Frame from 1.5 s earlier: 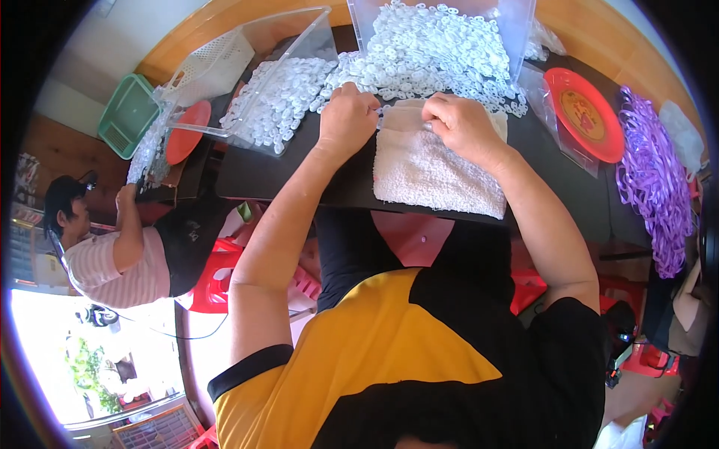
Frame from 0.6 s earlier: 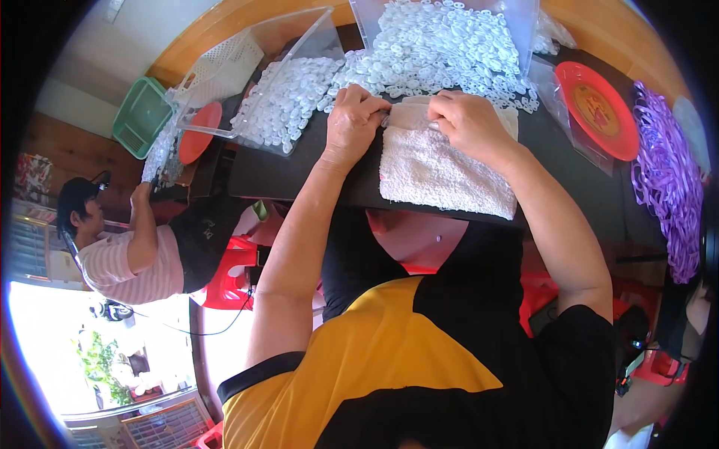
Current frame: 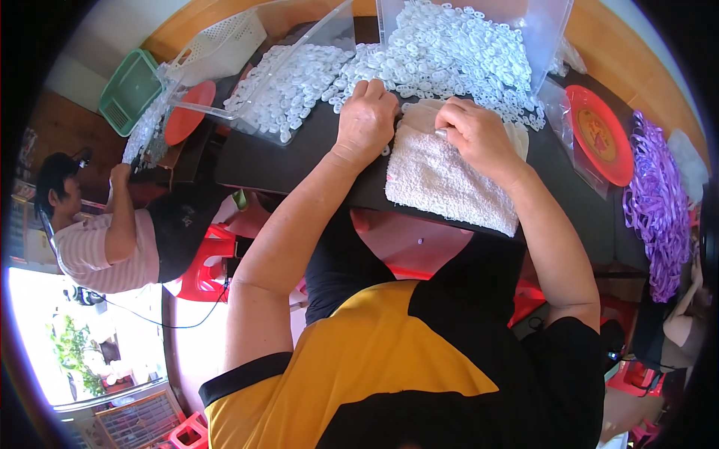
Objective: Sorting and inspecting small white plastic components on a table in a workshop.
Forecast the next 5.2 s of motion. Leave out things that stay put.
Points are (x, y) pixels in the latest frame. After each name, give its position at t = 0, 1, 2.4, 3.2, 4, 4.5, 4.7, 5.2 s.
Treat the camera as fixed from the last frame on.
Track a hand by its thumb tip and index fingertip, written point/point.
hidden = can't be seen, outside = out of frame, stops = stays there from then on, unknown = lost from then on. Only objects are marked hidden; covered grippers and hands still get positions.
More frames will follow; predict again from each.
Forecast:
white oval plastic buckle: hidden (449, 78) (450, 89) (452, 94) (445, 97) (451, 90) (450, 95) (454, 97)
left hand: (395, 111)/(394, 109) (443, 78)/(448, 87) (441, 85)/(447, 96) (443, 90)/(446, 99) stops
right hand: (451, 128)/(448, 123) (456, 79)/(456, 77) (461, 89)/(461, 89) (457, 90)/(456, 88) (450, 91)/(451, 97) (461, 91)/(457, 87) stops

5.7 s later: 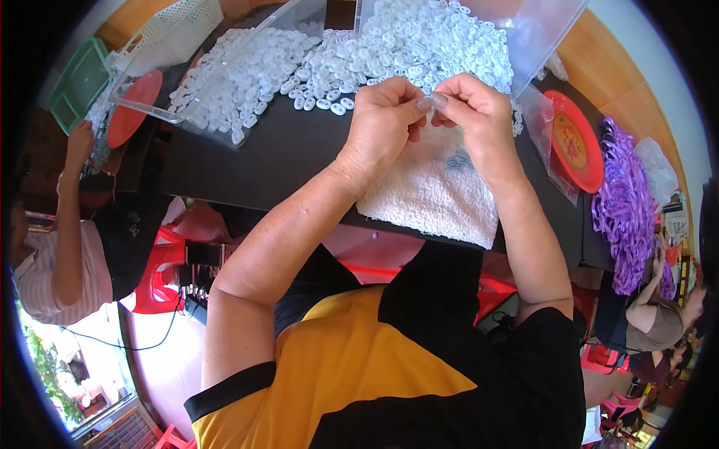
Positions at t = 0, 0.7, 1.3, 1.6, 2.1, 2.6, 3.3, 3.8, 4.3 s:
left hand: (429, 99)/(428, 108) (427, 98)/(424, 107) (442, 121)/(438, 123) (421, 95)/(420, 99) (421, 93)/(418, 98) (428, 93)/(426, 102) stops
right hand: (436, 98)/(435, 100) (439, 92)/(436, 96) (431, 75)/(432, 74) (423, 71)/(423, 67) (439, 72)/(445, 70) (458, 85)/(451, 89) (449, 91)/(440, 97) (448, 92)/(440, 103) (447, 95)/(441, 106)

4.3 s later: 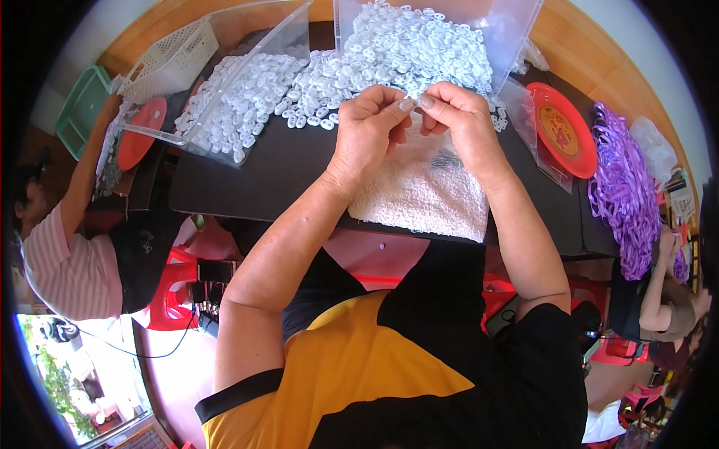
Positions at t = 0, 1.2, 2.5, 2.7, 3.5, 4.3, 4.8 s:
white oval plastic buckle: (415, 100) (414, 107) (422, 114) (422, 115) (416, 122) (423, 118) (412, 111)
left hand: (409, 102)/(408, 109) (409, 107)/(408, 114) (427, 130)/(417, 104) (429, 130)/(419, 105) (431, 142)/(416, 115) (426, 125)/(419, 110) (415, 116)/(407, 113)
right hand: (423, 98)/(420, 110) (420, 102)/(419, 113) (431, 99)/(430, 120) (431, 102)/(429, 120) (425, 112)/(424, 131) (433, 98)/(424, 116) (425, 95)/(418, 123)

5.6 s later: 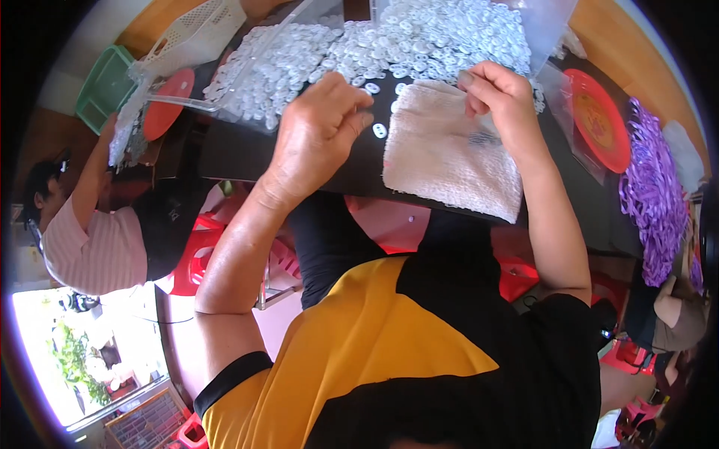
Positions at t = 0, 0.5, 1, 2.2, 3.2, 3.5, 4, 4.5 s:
white oval plastic buckle: (380, 130) (372, 134) hidden (449, 131) stops
left hand: (364, 119)/(364, 104) (370, 138)/(366, 131) (441, 128)/(436, 120) (420, 110)/(416, 105) (424, 70)/(421, 66) (421, 71)/(416, 67) (445, 72)/(442, 75) (442, 73)/(444, 78)
right hand: (464, 76)/(464, 88) (488, 120)/(486, 116) (475, 127)/(474, 122) (458, 96)/(457, 93) (457, 77)/(455, 76) (460, 74)/(458, 73) stops

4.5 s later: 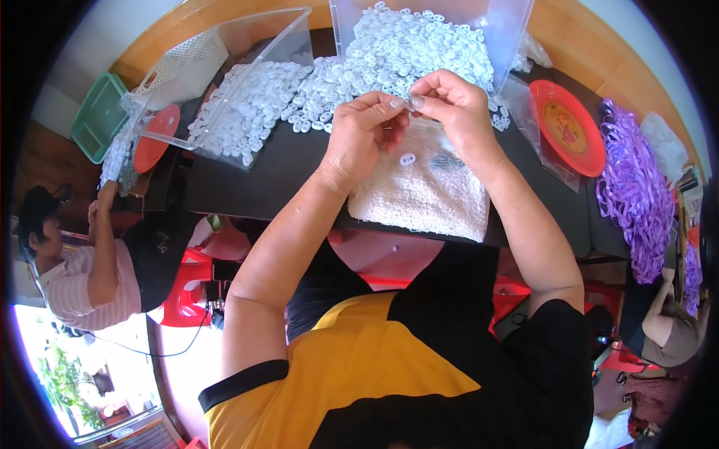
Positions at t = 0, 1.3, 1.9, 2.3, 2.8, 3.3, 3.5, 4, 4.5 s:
left hand: (399, 102)/(402, 107) (409, 112)/(407, 109) (408, 109)/(403, 108) (389, 103)/(390, 103) (432, 116)/(428, 113) (423, 103)/(420, 101) (409, 107)/(406, 106) (410, 111)/(408, 112) (408, 105)/(405, 109)
right hand: (417, 99)/(416, 95) (421, 97)/(415, 96) (419, 102)/(413, 100) (432, 88)/(427, 87) (449, 76)/(448, 75) (449, 73)/(446, 72) (422, 93)/(424, 93) (419, 94)/(418, 92) (419, 98)/(419, 92)

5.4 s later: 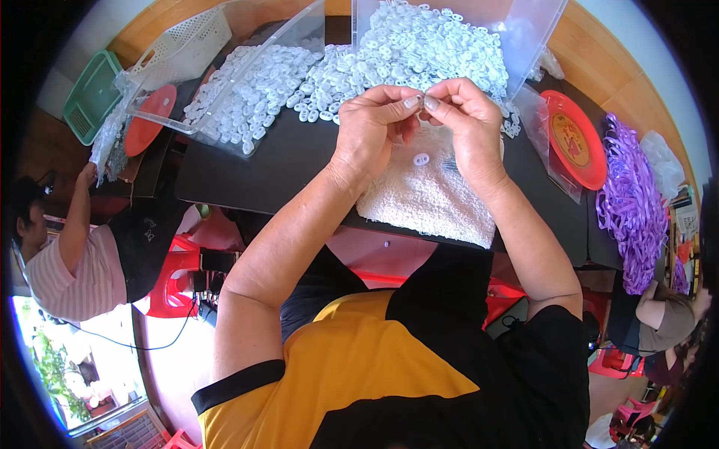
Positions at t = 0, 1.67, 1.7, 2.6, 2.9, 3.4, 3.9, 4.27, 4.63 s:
left hand: (415, 98)/(418, 98) (413, 105)/(412, 105) (413, 105)/(413, 105) (412, 107)/(411, 109) (415, 106)/(416, 107) (419, 108)/(417, 115) stops
right hand: (430, 100)/(429, 95) (429, 103)/(426, 105) (429, 104)/(426, 105) (424, 105)/(425, 107) (429, 104)/(428, 106) (427, 106)/(427, 110) (428, 99)/(427, 101) (427, 104)/(425, 106) (423, 108)/(422, 112)

